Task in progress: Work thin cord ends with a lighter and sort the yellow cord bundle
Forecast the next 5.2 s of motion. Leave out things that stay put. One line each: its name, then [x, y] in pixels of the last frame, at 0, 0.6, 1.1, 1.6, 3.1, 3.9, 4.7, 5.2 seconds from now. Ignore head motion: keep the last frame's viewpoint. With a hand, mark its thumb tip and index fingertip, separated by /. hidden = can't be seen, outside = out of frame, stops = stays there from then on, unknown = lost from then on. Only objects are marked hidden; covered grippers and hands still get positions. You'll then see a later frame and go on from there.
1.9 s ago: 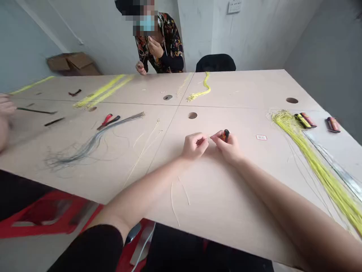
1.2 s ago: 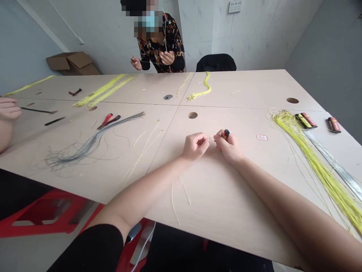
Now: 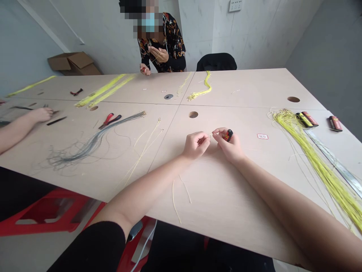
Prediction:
black and orange lighter: [228, 135] [226, 137] [226, 136] [226, 135] [228, 134] hidden hidden [301, 109]
thin folded pale yellow cord: [178, 178] [178, 178] [178, 178] [177, 178] [169, 170] [175, 164] [176, 167] [176, 171]
left hand: [210, 138]/[206, 145] [209, 139]/[206, 146] [206, 136]/[205, 146] [204, 134]/[205, 145] [190, 127]/[177, 146] [195, 132]/[181, 144] [199, 139]/[186, 147] [199, 140]/[187, 147]

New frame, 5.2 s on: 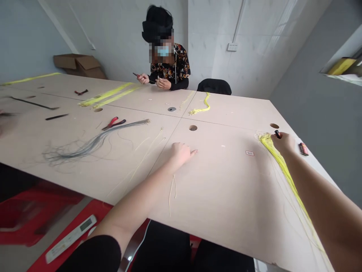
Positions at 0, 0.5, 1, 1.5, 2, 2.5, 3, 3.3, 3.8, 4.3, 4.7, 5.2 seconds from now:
black and orange lighter: [278, 134] [257, 139] [235, 144] [228, 147] [226, 148] [228, 147] [232, 147] [233, 145] [231, 148] [223, 151] [223, 151] [219, 155]
thin folded pale yellow cord: [173, 178] [173, 178] [174, 170] [174, 174] [174, 174] [174, 174] [174, 178] stops
left hand: [197, 150]/[185, 156] [198, 151]/[185, 157] [192, 143]/[182, 149] [163, 142]/[162, 139] [162, 139]/[163, 139] [194, 143]/[195, 146] [204, 153]/[205, 156] [203, 153]/[205, 157] [203, 153]/[205, 157] [205, 154]/[206, 157] stops

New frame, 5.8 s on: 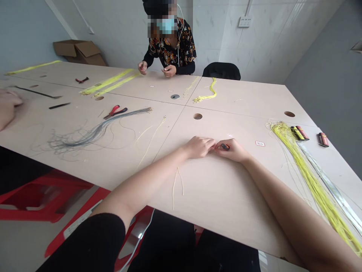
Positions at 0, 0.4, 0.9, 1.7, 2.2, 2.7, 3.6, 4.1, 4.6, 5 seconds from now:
right hand: [217, 150]/[216, 153] [216, 151]/[215, 153] [216, 151]/[216, 153] [218, 152]/[221, 154] [217, 151]/[223, 153] [216, 146]/[221, 150] [216, 147]/[221, 151] [218, 147]/[221, 150] [218, 144]/[220, 148] [220, 144]/[220, 147]

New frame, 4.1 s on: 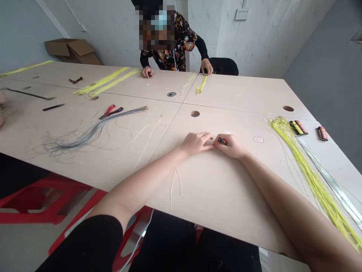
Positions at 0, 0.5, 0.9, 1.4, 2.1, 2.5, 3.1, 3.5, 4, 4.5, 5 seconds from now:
left hand: [214, 147]/[210, 140] [213, 144]/[209, 142] [213, 142]/[211, 145] [214, 143]/[210, 147] [212, 144]/[211, 147] [212, 144]/[210, 147] stops

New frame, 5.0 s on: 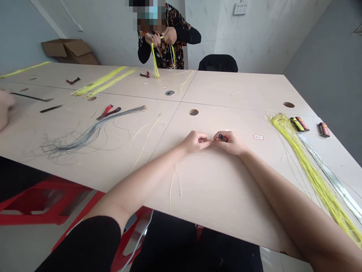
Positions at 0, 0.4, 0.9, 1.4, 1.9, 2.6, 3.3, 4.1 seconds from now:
black and orange lighter: [223, 138] [223, 137] [222, 137] [222, 138] [222, 137] [223, 138] [223, 136] [228, 128]
left hand: [211, 143]/[207, 147] [211, 143]/[206, 147] [211, 143]/[206, 147] [210, 143]/[206, 147] [211, 143]/[206, 147] [210, 143]/[206, 147] [210, 143]/[205, 147] [207, 134]/[203, 139]
right hand: [216, 142]/[215, 144] [217, 141]/[215, 143] [215, 142]/[215, 143] [217, 142]/[216, 143] [218, 142]/[217, 144] [217, 142]/[217, 143] [218, 141]/[218, 143] [222, 133]/[224, 134]

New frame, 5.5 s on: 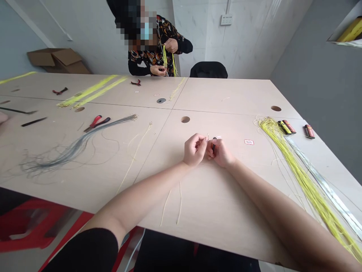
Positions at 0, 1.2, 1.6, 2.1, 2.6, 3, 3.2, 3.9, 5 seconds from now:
black and orange lighter: [214, 146] [215, 145] [216, 146] [214, 145] [214, 144] [214, 144] [215, 143] [225, 138] [226, 136]
right hand: [210, 138]/[213, 151] [211, 140]/[212, 150] [213, 143]/[217, 154] [210, 141]/[214, 150] [209, 140]/[213, 150] [208, 140]/[213, 149] [210, 137]/[214, 148] [209, 136]/[210, 141] [212, 135]/[212, 139]

